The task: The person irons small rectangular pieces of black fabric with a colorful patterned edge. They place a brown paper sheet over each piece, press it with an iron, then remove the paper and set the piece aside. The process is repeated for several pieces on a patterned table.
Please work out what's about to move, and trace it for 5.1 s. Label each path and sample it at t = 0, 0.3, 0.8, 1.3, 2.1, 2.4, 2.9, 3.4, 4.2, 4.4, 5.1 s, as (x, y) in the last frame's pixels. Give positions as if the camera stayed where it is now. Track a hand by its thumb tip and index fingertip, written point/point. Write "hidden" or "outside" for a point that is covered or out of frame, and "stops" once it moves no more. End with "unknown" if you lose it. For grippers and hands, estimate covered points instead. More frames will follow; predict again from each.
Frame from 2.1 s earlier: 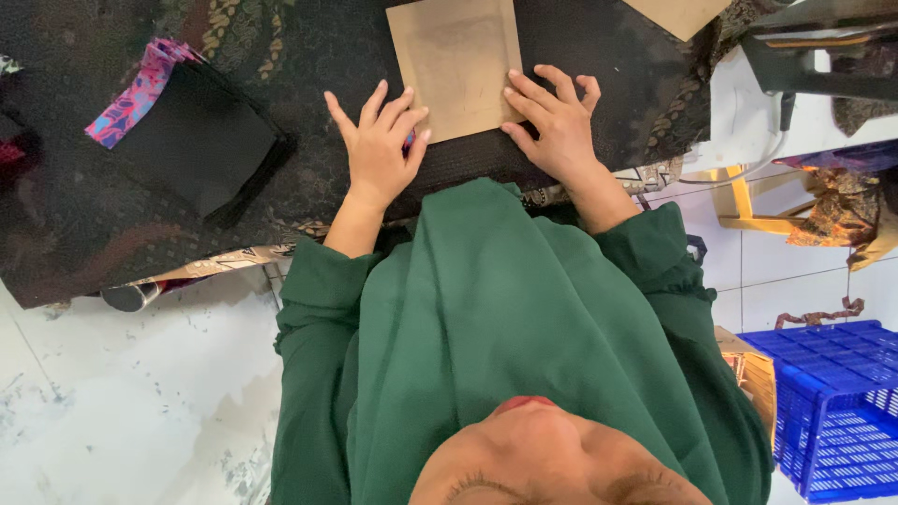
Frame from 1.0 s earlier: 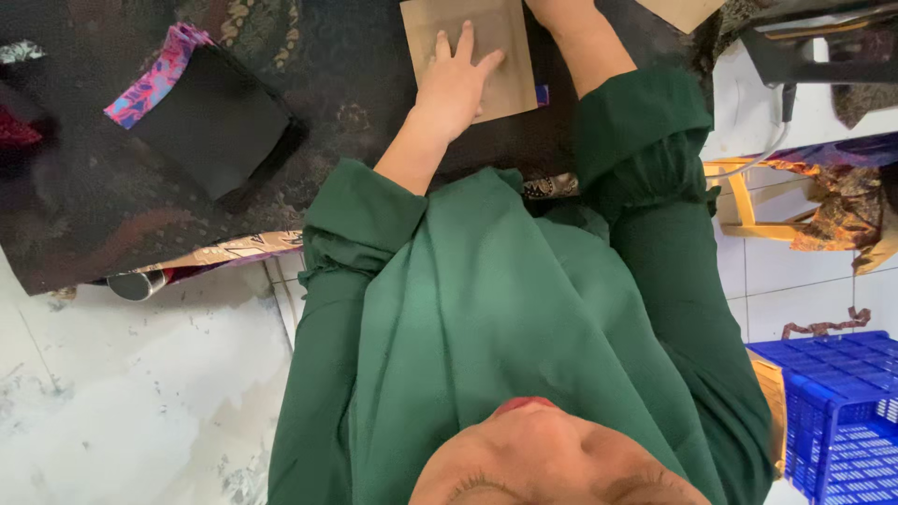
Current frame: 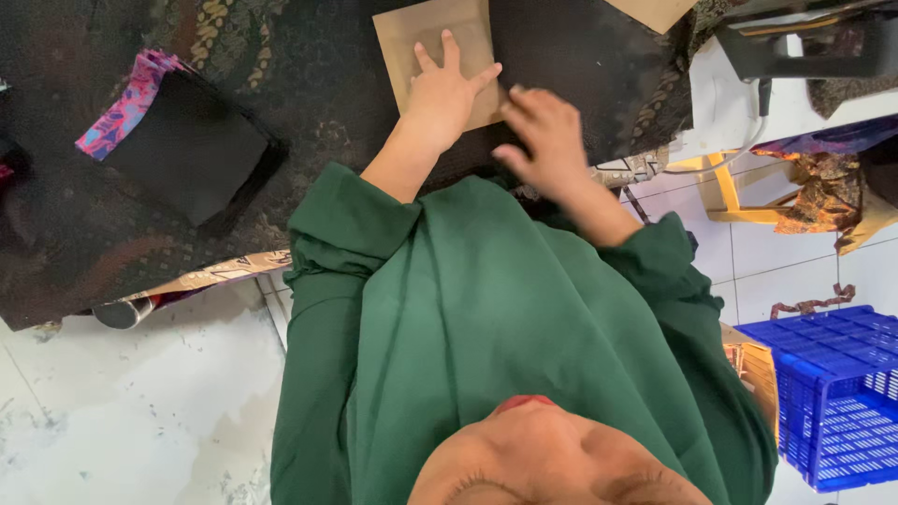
grey clothes iron: (807, 45) (807, 45) (581, 105) (539, 105) (573, 75) (573, 75) (573, 75) (573, 75) (530, 55) (532, 55) (536, 97)
left hand: (439, 114)/(495, 66) (440, 107)/(492, 65) (436, 128)/(489, 68) (437, 120)/(489, 74) (450, 130)/(445, 90) (400, 209)/(398, 183) (386, 244)/(390, 228) (372, 202)/(383, 192) outside outside outside
right hand: (514, 145)/(526, 102) (871, 42)/outside (583, 60)/(622, 32) (528, 80)/(562, 58) unknown

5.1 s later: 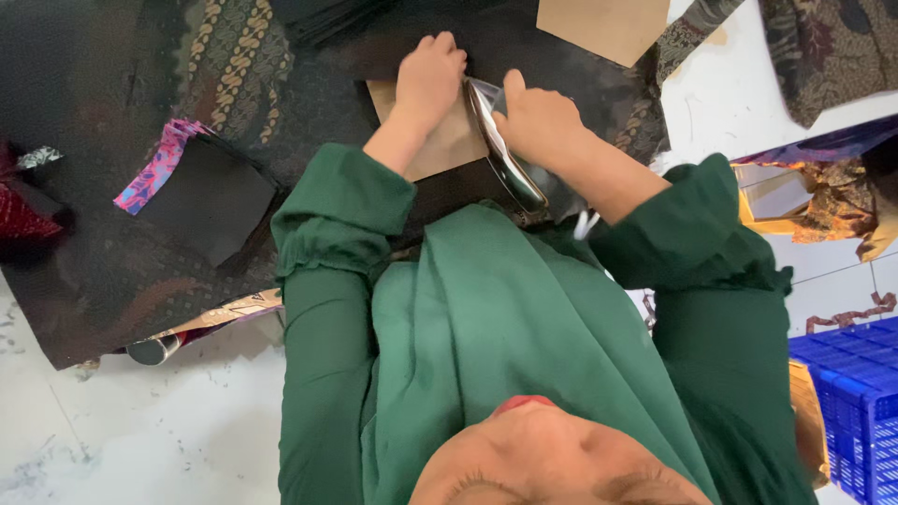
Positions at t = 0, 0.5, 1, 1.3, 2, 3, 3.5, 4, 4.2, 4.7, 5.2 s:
grey clothes iron: (516, 151) outside (455, 28) (430, 50) (432, 54) (447, 52) (453, 41) (426, 62) (415, 70) stops
left hand: (463, 64)/(461, 56) (475, 90)/(468, 67) (476, 105)/(475, 92) (439, 113)/(433, 112) (387, 169)/(379, 176) (366, 100)/(363, 101) (425, 121)/(385, 99) (421, 154)/(393, 134) (415, 174)/(393, 165) (416, 185)/(411, 173) (433, 200)/(424, 169)
right hand: (496, 120)/(518, 95) outside (417, 53)/(433, 16) (392, 86)/(402, 48) (397, 76)/(405, 42) (404, 77)/(415, 43) (423, 48)/(441, 18) unknown

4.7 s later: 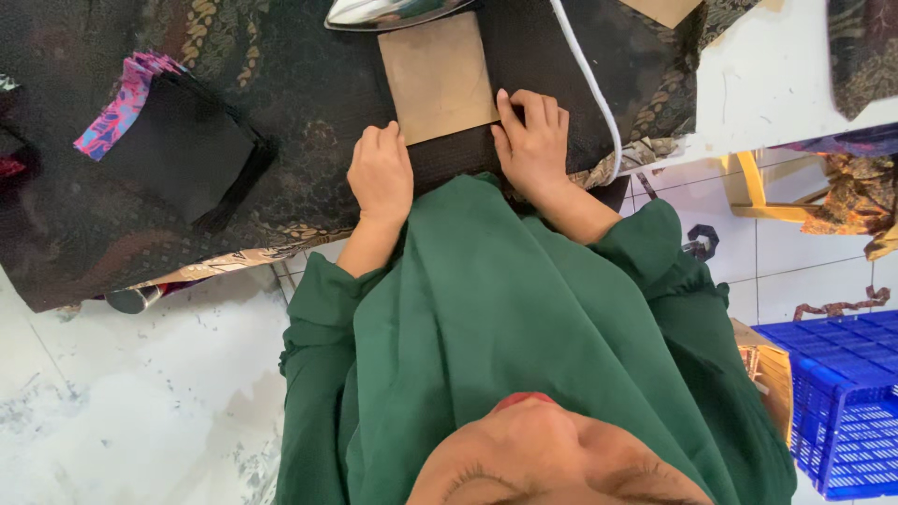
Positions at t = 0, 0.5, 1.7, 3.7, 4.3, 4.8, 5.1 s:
grey clothes iron: (400, 8) (400, 8) (366, 24) hidden outside stops
brown paper sheet with cut corners: (662, 8) (662, 8) (662, 8) (662, 8) outside (390, 86) (387, 47)
left hand: (401, 138)/(395, 125) (419, 156)/(410, 121) (466, 147)/(450, 122) (410, 166)/(407, 148) (415, 167)/(407, 145) (412, 168)/(402, 154) (410, 170)/(400, 146)
right hand: (496, 132)/(499, 94) (497, 137)/(500, 98) (325, 63)/(338, 21) unknown

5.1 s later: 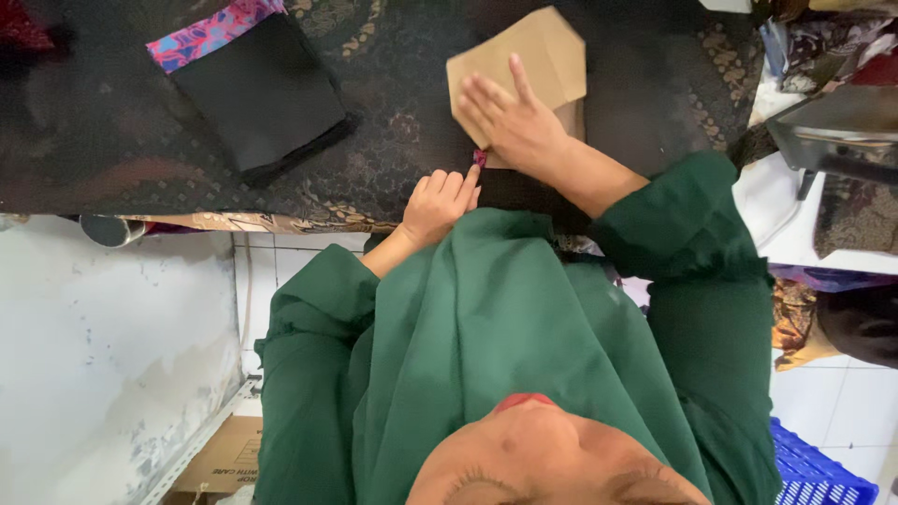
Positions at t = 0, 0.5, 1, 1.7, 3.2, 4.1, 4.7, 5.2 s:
brown paper sheet with cut corners: (516, 74) (531, 76) (627, 66) (596, 154) (767, 97) stops
black fabric piece with pink patterned edge: hidden hidden hidden hidden (537, 107) (561, 90) (441, 154) (276, 99)
left hand: (475, 187)/(476, 162) (476, 186)/(478, 163) (485, 178)/(480, 165) (482, 170)/(481, 162) (468, 159)/(475, 139) (499, 139)/(514, 126) (375, 165)/(376, 151) (221, 106)/(191, 67)
right hand: (491, 132)/(463, 95) (498, 112)/(481, 81) (589, 110)/(564, 69) (586, 190)/(572, 148) (600, 170)/(594, 152) (599, 155)/(604, 148) (506, 124)/(503, 114) (298, 37)/(270, 11)

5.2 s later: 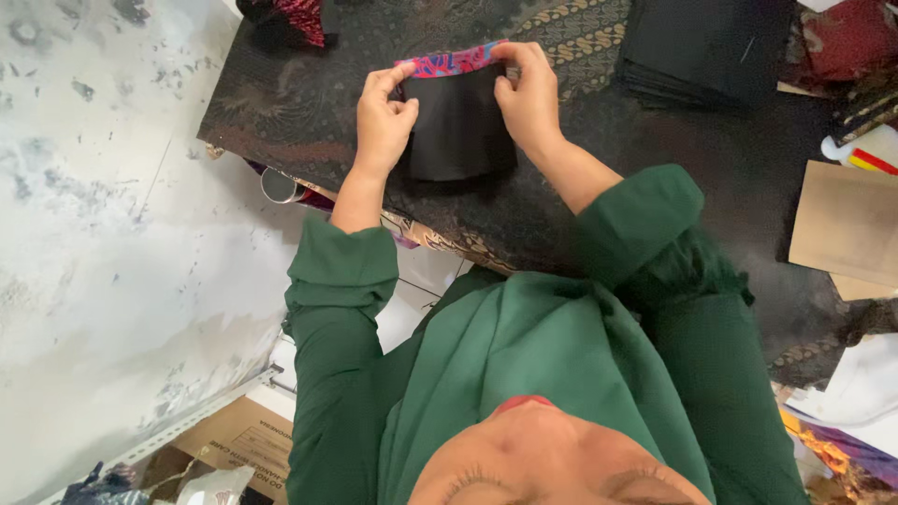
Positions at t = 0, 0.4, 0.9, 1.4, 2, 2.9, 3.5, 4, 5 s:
black fabric piece with pink patterned edge: (457, 112) (449, 112) (453, 112) (443, 107) (454, 101) (449, 81) stops
black fabric piece with pink patterned edge: (704, 39) (704, 39) (704, 39) (704, 39) (704, 39) outside outside (694, 141) (687, 184)
left hand: (414, 100)/(413, 65) (408, 111)/(383, 75) (418, 158)/(408, 128) (403, 106)/(384, 96) (399, 71)/(390, 64) (745, 56)/(739, 50) (732, 17)/(718, 15) (699, 195)/(685, 186) (651, 265)/(667, 245)
right hand: (502, 77)/(495, 52) (486, 74)/(480, 61) (501, 163)/(495, 148) (494, 116)/(496, 103) (496, 45)/(503, 47) (766, 297)/(787, 295) (755, 311)/(776, 308) outside outside

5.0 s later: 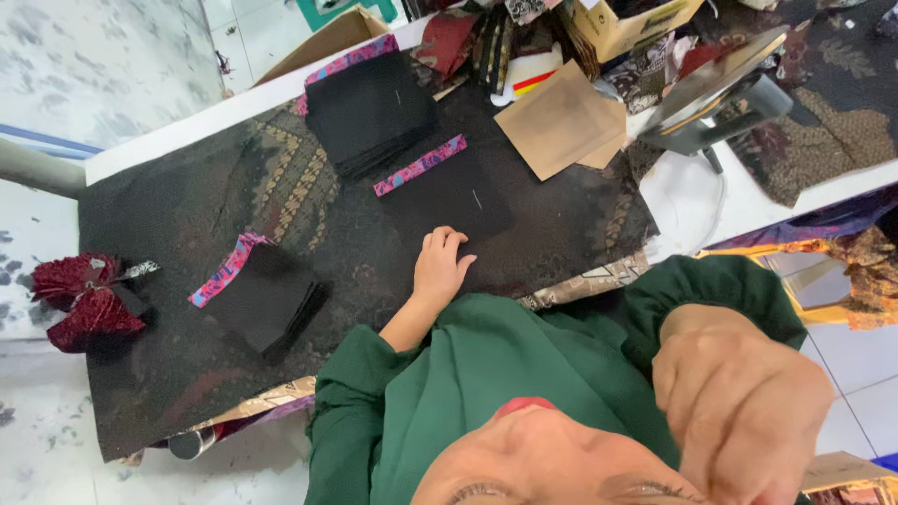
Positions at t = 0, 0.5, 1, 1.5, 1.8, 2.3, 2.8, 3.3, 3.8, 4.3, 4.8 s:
grey clothes iron: (718, 101) (718, 101) (704, 120) (561, 218) (572, 245) (717, 151) (714, 136) (714, 136) (714, 136) (714, 136) hidden
square brown paper sheet: (557, 121) (557, 121) (557, 121) (557, 121) (557, 121) (557, 121) (557, 121) (556, 128) (493, 159) (457, 206) (459, 217)
black fabric piece with pink patterned edge: (443, 199) (445, 210) (452, 209) (452, 209) (452, 209) (452, 209) (451, 218) (475, 151) (470, 213) (458, 224) (458, 224)
left hand: (472, 260)/(464, 241) (467, 254)/(461, 249) (478, 280)/(474, 241) (479, 281)/(472, 245) (478, 282)/(470, 245) (481, 285)/(473, 247) (428, 186)/(421, 172) (443, 145)/(436, 141) (477, 269)/(469, 242) (444, 344)/(466, 322) (476, 359)/(484, 350)
right hand: outside/(727, 493) (619, 393)/(596, 371) (725, 110)/(766, 92) (507, 209)/(531, 188) (521, 241)/(546, 219) (747, 122)/(740, 133) (576, 166)/(607, 130) (551, 170)/(545, 145) (519, 192)/(498, 174) (481, 261)/(474, 239) (489, 248)/(480, 222)

